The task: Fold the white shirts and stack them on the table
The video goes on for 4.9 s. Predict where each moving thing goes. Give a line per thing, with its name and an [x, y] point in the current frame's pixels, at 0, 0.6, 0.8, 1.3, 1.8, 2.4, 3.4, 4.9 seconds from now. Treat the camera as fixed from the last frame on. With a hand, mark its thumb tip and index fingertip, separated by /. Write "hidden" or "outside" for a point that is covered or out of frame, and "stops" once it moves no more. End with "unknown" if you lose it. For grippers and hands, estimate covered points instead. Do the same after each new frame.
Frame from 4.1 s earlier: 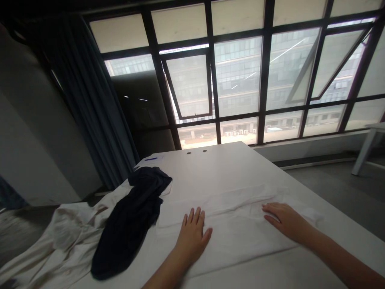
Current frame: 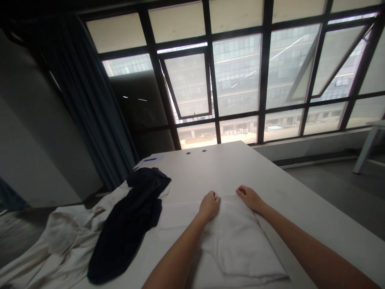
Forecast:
white shirt: [221, 236] [221, 234] [221, 234] [219, 237] [217, 235] [216, 236] [214, 230] [211, 232]
left hand: [218, 198]/[217, 198] [220, 192]/[218, 198] [221, 193]/[220, 198] [216, 198]/[215, 202] [212, 199]/[211, 205] [212, 200]/[209, 206] [209, 190]/[208, 191] [197, 228]/[201, 212]
right hand: [237, 190]/[237, 194] [236, 185]/[239, 194] [235, 189]/[243, 199] [236, 195]/[241, 202] [237, 194]/[241, 200] [237, 195]/[241, 199] [241, 190]/[244, 195] [240, 194]/[243, 196]

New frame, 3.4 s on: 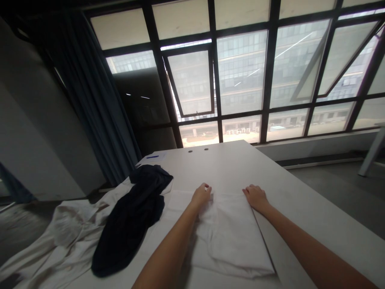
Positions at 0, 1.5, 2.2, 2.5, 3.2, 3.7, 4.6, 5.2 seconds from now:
white shirt: [215, 229] [213, 230] [208, 223] [201, 208] [196, 206] [198, 205] [199, 207] [197, 216]
left hand: [211, 189]/[210, 190] [199, 226]/[203, 210] [224, 243]/[224, 216] [215, 214]/[214, 199] [214, 223]/[217, 221] [212, 226]/[214, 224] [212, 235]/[213, 235] [232, 236]/[228, 229]
right hand: [244, 189]/[246, 195] [242, 193]/[245, 196] [237, 193]/[234, 187] [239, 195]/[239, 197] [242, 217]/[233, 211] [250, 221]/[243, 217] [248, 216]/[248, 218] [237, 222]/[237, 224]

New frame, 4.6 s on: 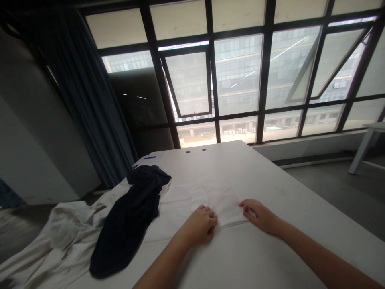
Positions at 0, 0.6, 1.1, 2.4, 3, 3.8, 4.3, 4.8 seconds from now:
white shirt: [199, 206] [196, 215] [196, 214] [206, 213] [209, 220] stops
left hand: [212, 232]/[212, 232] [230, 232]/[226, 226] [232, 235]/[224, 207] [207, 215]/[202, 200] [201, 212]/[199, 210] [201, 222]/[195, 215] [169, 205]/[163, 213] unknown
right hand: [246, 213]/[246, 215] [236, 219]/[235, 221] [233, 228]/[228, 207] [220, 202]/[219, 193] [212, 212]/[208, 202] [208, 219]/[207, 203] [209, 219]/[207, 203] unknown

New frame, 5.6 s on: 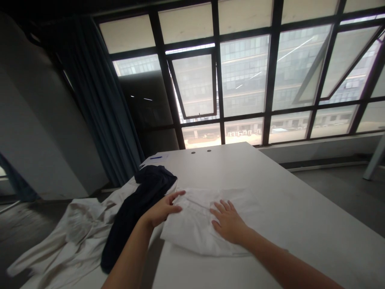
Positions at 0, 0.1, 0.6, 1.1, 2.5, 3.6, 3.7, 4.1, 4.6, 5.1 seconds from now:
white shirt: [215, 221] [213, 220] [231, 231] [232, 229] [238, 236] [244, 234] [244, 235] [242, 235] [241, 223] [219, 193]
left hand: [183, 210]/[186, 193] [183, 203]/[186, 187] [229, 203]/[219, 186] [235, 220]/[232, 211] [211, 201]/[210, 203] [211, 200]/[211, 207] [210, 201]/[210, 207] [208, 204]/[210, 201] [260, 270]/[251, 232] [214, 212]/[215, 201]
right hand: [213, 222]/[210, 209] [211, 217]/[209, 205] [225, 183]/[219, 195] [227, 197]/[228, 203] [236, 199]/[236, 204] [237, 191]/[240, 196] [237, 192]/[240, 196] [238, 193]/[240, 197] [242, 192]/[243, 191] [228, 215]/[226, 207]

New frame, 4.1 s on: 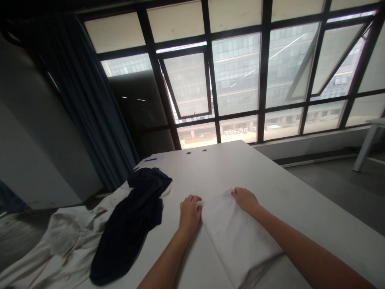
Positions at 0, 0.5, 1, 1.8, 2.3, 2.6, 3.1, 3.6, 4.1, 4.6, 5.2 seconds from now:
white shirt: [236, 234] [235, 223] [213, 193] [214, 196] [214, 195] [215, 196] [214, 196] [214, 199] stops
left hand: [202, 206]/[204, 203] [254, 270]/[245, 232] [209, 213]/[210, 202] [199, 221]/[208, 210] [207, 219]/[208, 219] [203, 219]/[206, 220] [196, 222]/[203, 214] [197, 225]/[203, 223] [198, 234]/[217, 219] [201, 237]/[218, 219] [209, 229]/[220, 219]
right hand: [233, 192]/[235, 196] [236, 191]/[237, 190] [222, 216]/[220, 207] [235, 204]/[233, 208] [237, 208]/[232, 209] [237, 208]/[232, 210] [238, 209]/[233, 211] [239, 208]/[237, 214] [241, 208]/[239, 212] [247, 212]/[242, 215] [238, 209]/[229, 204]

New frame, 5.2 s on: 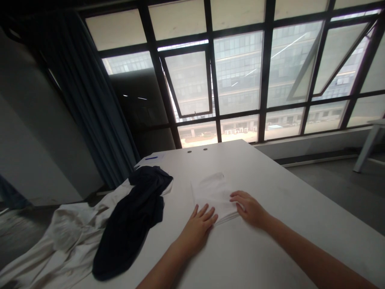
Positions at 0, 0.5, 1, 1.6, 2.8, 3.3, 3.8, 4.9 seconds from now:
white shirt: [215, 198] [213, 202] [220, 219] [218, 226] [218, 201] [217, 202] [213, 198] [208, 201]
left hand: [210, 227]/[221, 217] [202, 218]/[206, 208] [226, 250]/[222, 231] [211, 220]/[204, 201] [186, 208]/[189, 197] [218, 227]/[213, 206] [189, 208]/[191, 197] [212, 231]/[222, 218]
right hand: [239, 207]/[230, 202] [229, 231]/[221, 209] [228, 229]/[235, 231] [224, 233]/[216, 213] [236, 217]/[227, 205] [229, 220]/[219, 207] [227, 235]/[222, 211] [240, 201]/[238, 202]

